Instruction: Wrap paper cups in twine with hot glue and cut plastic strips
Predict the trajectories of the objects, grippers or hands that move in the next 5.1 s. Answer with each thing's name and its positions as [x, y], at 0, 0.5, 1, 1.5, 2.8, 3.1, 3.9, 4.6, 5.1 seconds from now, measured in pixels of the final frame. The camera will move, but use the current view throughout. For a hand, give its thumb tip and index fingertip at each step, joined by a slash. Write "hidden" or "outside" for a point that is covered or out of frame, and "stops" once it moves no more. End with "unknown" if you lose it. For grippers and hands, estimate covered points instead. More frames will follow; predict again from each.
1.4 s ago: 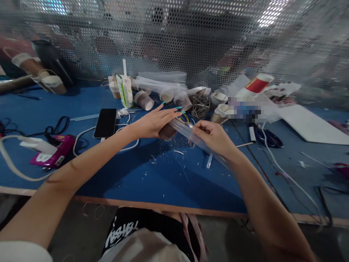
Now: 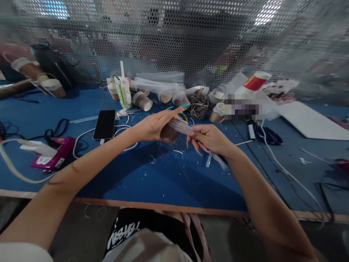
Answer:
twine-wrapped paper cup: [170, 132] [175, 134] [177, 137] [180, 142] [171, 130] [172, 131] [180, 135] [177, 131] [177, 132]
translucent white mesh strip: [189, 131] [190, 128] [190, 128] [189, 132] [186, 127] [186, 125] [186, 123] [184, 122] [183, 126]
left hand: [212, 140]/[225, 108] [217, 147]/[226, 114] [218, 151]/[226, 114] [214, 162]/[226, 119] [212, 138]/[221, 116] [213, 141]/[221, 115] [218, 157]/[225, 114] [215, 144]/[224, 110] [215, 143]/[223, 125]
right hand: [226, 132]/[231, 142] [234, 127]/[236, 140] [229, 125]/[237, 137] [241, 133]/[221, 133] [229, 130]/[236, 136] [232, 127]/[238, 139] [235, 125]/[235, 138] [229, 125]/[228, 131] [219, 131]/[225, 134]

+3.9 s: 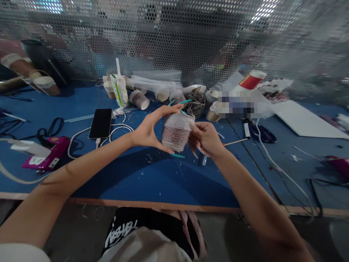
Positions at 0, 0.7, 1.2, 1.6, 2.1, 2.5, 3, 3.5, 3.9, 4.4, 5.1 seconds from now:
twine-wrapped paper cup: [176, 133] [174, 129] [174, 131] [173, 130] [168, 131] [167, 133] [165, 133] [165, 133] [165, 133] [166, 134] [169, 133]
translucent white mesh strip: [182, 122] [180, 120] [180, 125] [176, 125] [174, 131] [173, 135] [176, 136] [175, 137] [176, 138] [177, 135] [176, 134]
left hand: [214, 155]/[221, 112] [212, 143]/[220, 108] [212, 142]/[220, 123] [212, 137]/[212, 132] [211, 142]/[219, 120] [206, 140]/[219, 125] [209, 138]/[219, 131] [210, 140]/[221, 127] [210, 139]/[215, 137] [212, 139]/[215, 137] [212, 142]/[222, 111]
right hand: [231, 123]/[232, 137] [226, 123]/[224, 129] [216, 129]/[222, 132] [220, 134]/[220, 125] [216, 137]/[219, 126] [215, 137]/[219, 133] [223, 134]/[221, 137] [221, 135]/[226, 139] [222, 136]/[226, 142] [223, 130]/[221, 137] [221, 129]/[221, 136]

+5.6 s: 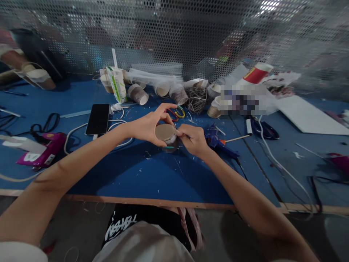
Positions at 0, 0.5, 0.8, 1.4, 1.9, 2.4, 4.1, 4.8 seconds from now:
twine-wrapped paper cup: [166, 136] [166, 136] [165, 138] [167, 140] [165, 139] [162, 138] [159, 132] [158, 136]
translucent white mesh strip: [173, 138] [172, 136] [172, 136] [172, 130] [175, 127] [171, 127] [161, 123] [161, 125]
blue hot glue gun: [216, 141] [216, 141] [216, 141] [216, 141] [216, 141] [216, 141] [216, 141] [219, 131]
left hand: [209, 147]/[220, 108] [208, 145]/[213, 121] [209, 145]/[208, 141] [209, 140]/[210, 142] [217, 132]/[218, 133] [213, 131]/[211, 130] [202, 119]/[196, 123] [197, 116]/[194, 119]
right hand: [219, 131]/[222, 139] [219, 128]/[222, 140] [219, 128]/[221, 141] [221, 129]/[221, 143] [218, 128]/[217, 141] [217, 128]/[215, 141] unknown

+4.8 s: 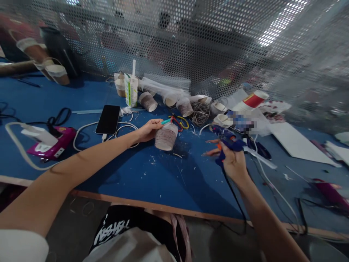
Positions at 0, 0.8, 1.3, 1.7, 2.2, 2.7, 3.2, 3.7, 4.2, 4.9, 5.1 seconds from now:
twine-wrapped paper cup: [166, 138] [170, 140] [170, 140] [170, 141] [171, 141] [171, 141] [171, 142] [172, 141] [171, 138] [170, 134] [170, 132]
translucent white mesh strip: [170, 128] [175, 131] [175, 130] [175, 131] [176, 132] [176, 131] [175, 133] [177, 133] [176, 130] [173, 125] [172, 123]
blue hot glue gun: [229, 142] [212, 137] [214, 138] [215, 138] [214, 139] [208, 141] [206, 140] [209, 140] [217, 141] [214, 145] [214, 145]
left hand: [206, 125]/[201, 127] [209, 129]/[200, 130] [209, 129]/[200, 130] [210, 130]/[200, 131] [210, 129]/[200, 131] [210, 129]/[201, 131] [211, 130]/[201, 132] [210, 130]/[201, 131] [211, 130]/[200, 131] [213, 127]/[200, 131] [212, 125]/[199, 131]
right hand: [260, 141]/[253, 143] [233, 143]/[239, 153] [234, 145]/[243, 159] [233, 145]/[245, 160] [232, 146]/[244, 162] [228, 147]/[238, 162] [227, 146]/[236, 161] [229, 145]/[237, 161] [242, 145]/[252, 143] [222, 143]/[208, 143] [221, 136]/[209, 133]

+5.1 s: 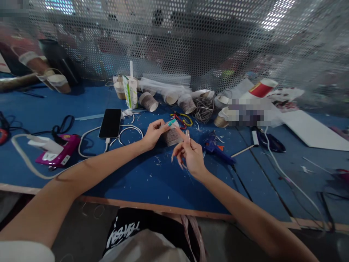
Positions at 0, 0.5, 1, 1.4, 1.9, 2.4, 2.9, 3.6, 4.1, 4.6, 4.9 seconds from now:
right hand: [225, 134]/[212, 133] [219, 137]/[209, 133] [225, 137]/[213, 134] [219, 138]/[210, 131] [225, 136]/[214, 132] [222, 138]/[213, 131] [228, 139]/[213, 134] [220, 138]/[211, 130] [224, 136]/[216, 129] [225, 138]/[211, 137] [258, 126]/[241, 123]

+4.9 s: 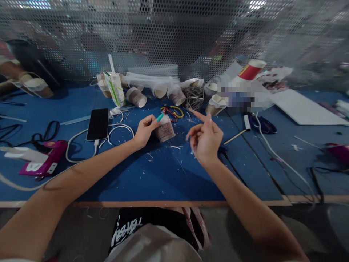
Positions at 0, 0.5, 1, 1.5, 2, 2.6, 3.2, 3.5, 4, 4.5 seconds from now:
right hand: [246, 115]/[230, 113] [221, 124]/[208, 128] [250, 116]/[239, 130] [224, 116]/[235, 126] [220, 122]/[221, 124] [247, 108]/[246, 116] [229, 120]/[240, 124] [230, 121]/[237, 118] [233, 116]/[241, 122] [246, 112]/[234, 110]

